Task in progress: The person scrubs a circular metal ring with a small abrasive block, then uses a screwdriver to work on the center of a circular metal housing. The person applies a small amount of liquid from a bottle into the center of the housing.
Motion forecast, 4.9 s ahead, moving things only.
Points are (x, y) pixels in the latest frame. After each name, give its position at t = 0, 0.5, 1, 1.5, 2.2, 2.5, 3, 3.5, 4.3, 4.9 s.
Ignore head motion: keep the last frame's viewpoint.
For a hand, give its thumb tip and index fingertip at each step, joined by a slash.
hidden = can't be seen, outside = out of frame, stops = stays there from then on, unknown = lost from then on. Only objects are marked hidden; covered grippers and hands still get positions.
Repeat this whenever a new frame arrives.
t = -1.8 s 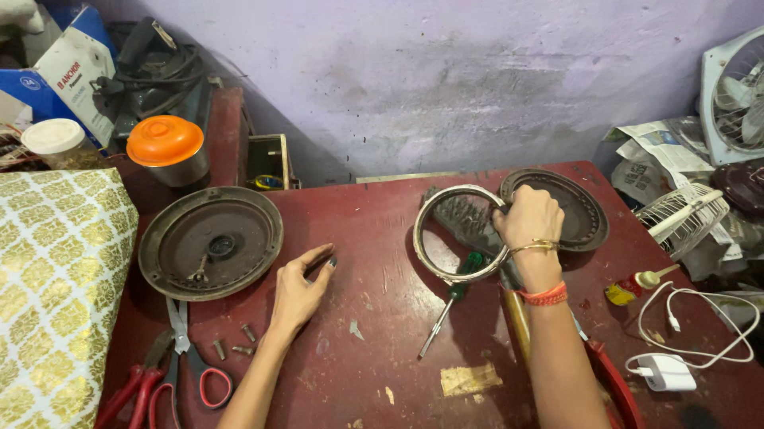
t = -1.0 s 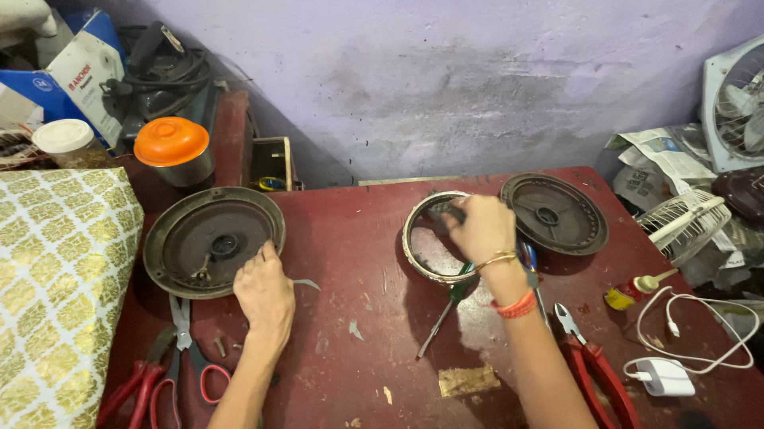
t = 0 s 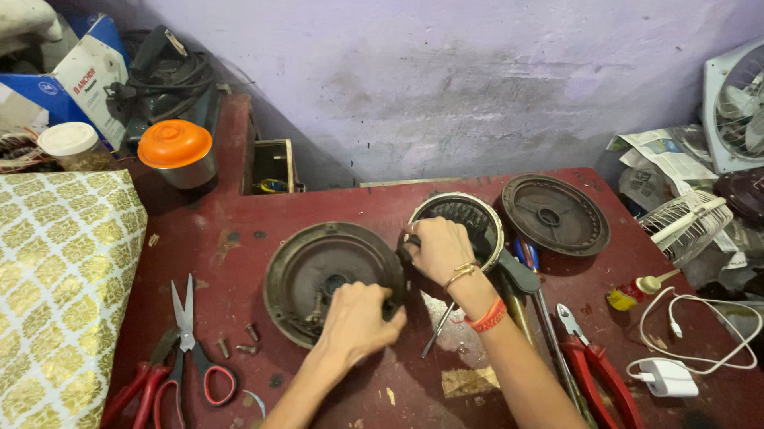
round dark metal housing with flanged rim: (333, 285) (352, 294) stops
green-handled screwdriver: (451, 307) (451, 307) (451, 307) (451, 307) (451, 307) (451, 307) (451, 307) (444, 304) (495, 304) (388, 244)
small dark abrasive piece: (409, 240) (425, 234) (310, 236) (276, 241) stops
rusty bolt with wing-shaped end: (315, 312) (332, 320) (332, 320) (341, 298) (352, 270) (310, 263) (270, 296) hidden hidden hidden
left hand: (403, 309)/(389, 299) (320, 253)/(325, 228) (293, 247)/(298, 229) (278, 250)/(263, 229) (343, 278)/(349, 259) (297, 252)/(301, 236) (246, 267)/(247, 255) (310, 265)/(318, 238) (306, 268)/(314, 239) (304, 269)/(313, 240)
right hand: (410, 245)/(407, 232) (428, 238)/(421, 223) (358, 285)/(346, 244) (342, 295)/(338, 282) (368, 277)/(360, 266) (385, 274)/(373, 260) (382, 276)/(373, 260) (434, 303)/(459, 300) (506, 301)/(497, 303) (382, 249)/(377, 259)

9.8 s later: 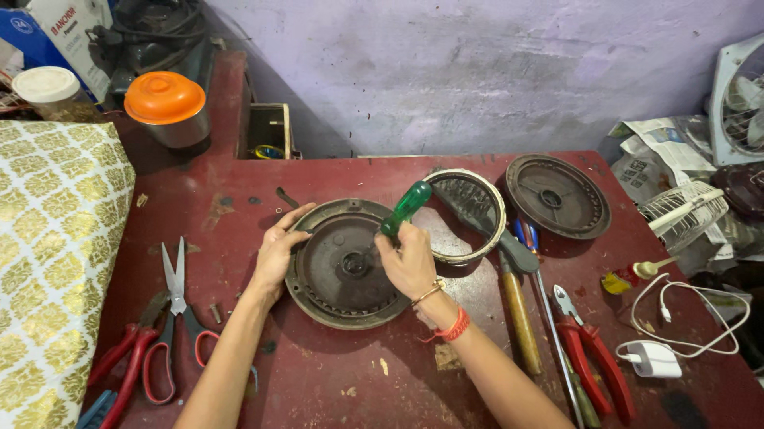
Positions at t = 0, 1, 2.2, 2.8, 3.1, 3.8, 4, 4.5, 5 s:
green-handled screwdriver: (393, 223) (388, 224) (408, 220) (452, 193) (446, 249) (424, 201) stops
small red and yellow nozzle bottle: (630, 275) (630, 275) (630, 275) (630, 275) (630, 275) (630, 275) (627, 268) (604, 252) (509, 200)
right hand: (380, 233)/(383, 235) (376, 235)/(378, 240) (388, 223)/(387, 227) (436, 203)/(444, 207) (455, 258)/(464, 253) (623, 244)/(651, 243) (631, 242)/(652, 242) (576, 250)/(609, 245) (482, 216)/(485, 192)

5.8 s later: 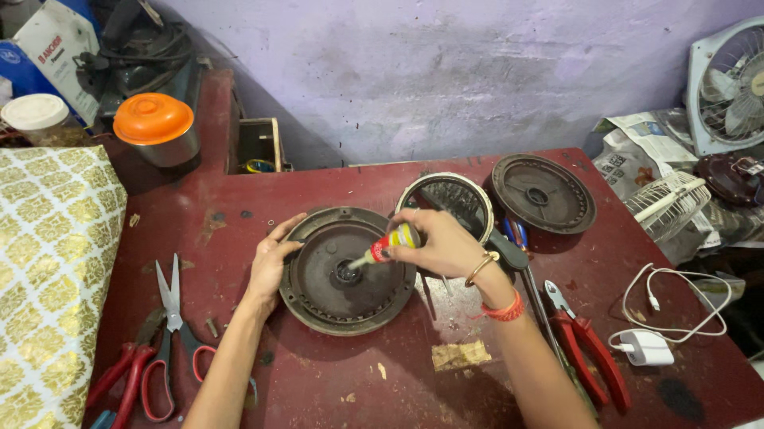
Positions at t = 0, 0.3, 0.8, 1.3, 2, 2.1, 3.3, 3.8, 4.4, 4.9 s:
small red and yellow nozzle bottle: (387, 245) (383, 237) (377, 241) (377, 242) (375, 243) (375, 243) (373, 243) (373, 246) (389, 254) (572, 213)
right hand: (394, 253)/(395, 234) (389, 232)/(393, 224) (382, 234)/(385, 229) (382, 235)/(385, 229) (382, 235)/(385, 231) (381, 236)/(385, 230) (380, 235)/(384, 232) (380, 239)/(384, 234) (406, 266)/(390, 236) (564, 220)/(573, 203)

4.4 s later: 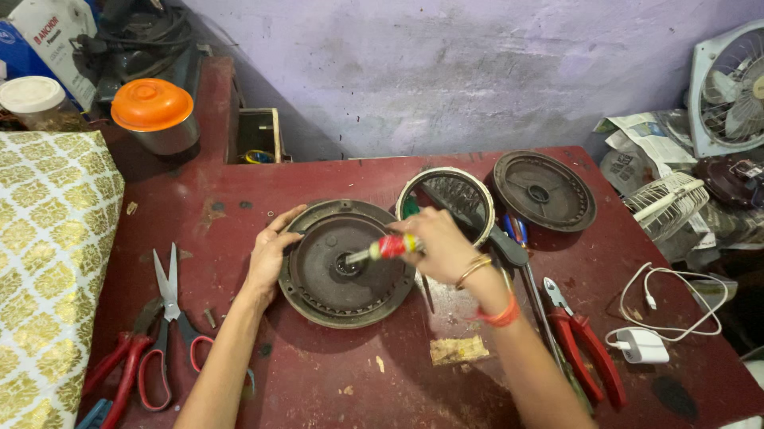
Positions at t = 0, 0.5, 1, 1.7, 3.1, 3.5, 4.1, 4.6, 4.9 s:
green-handled screwdriver: (413, 212) (413, 212) (413, 212) (422, 238) (386, 228) (383, 250) stops
small red and yellow nozzle bottle: (392, 247) (573, 212) (577, 251) stops
left hand: (297, 236)/(304, 209) (300, 236)/(310, 211) (298, 235)/(307, 210) (296, 237)/(304, 212) (297, 236)/(305, 210) (295, 250)/(298, 223) (311, 353)/(330, 313) (316, 352)/(339, 322) (300, 370)/(346, 341)
right hand: (406, 260)/(390, 229) (564, 219)/(573, 203) (569, 241)/(584, 236) (419, 242)/(438, 243) (363, 243)/(366, 237) (358, 258)/(359, 258) stops

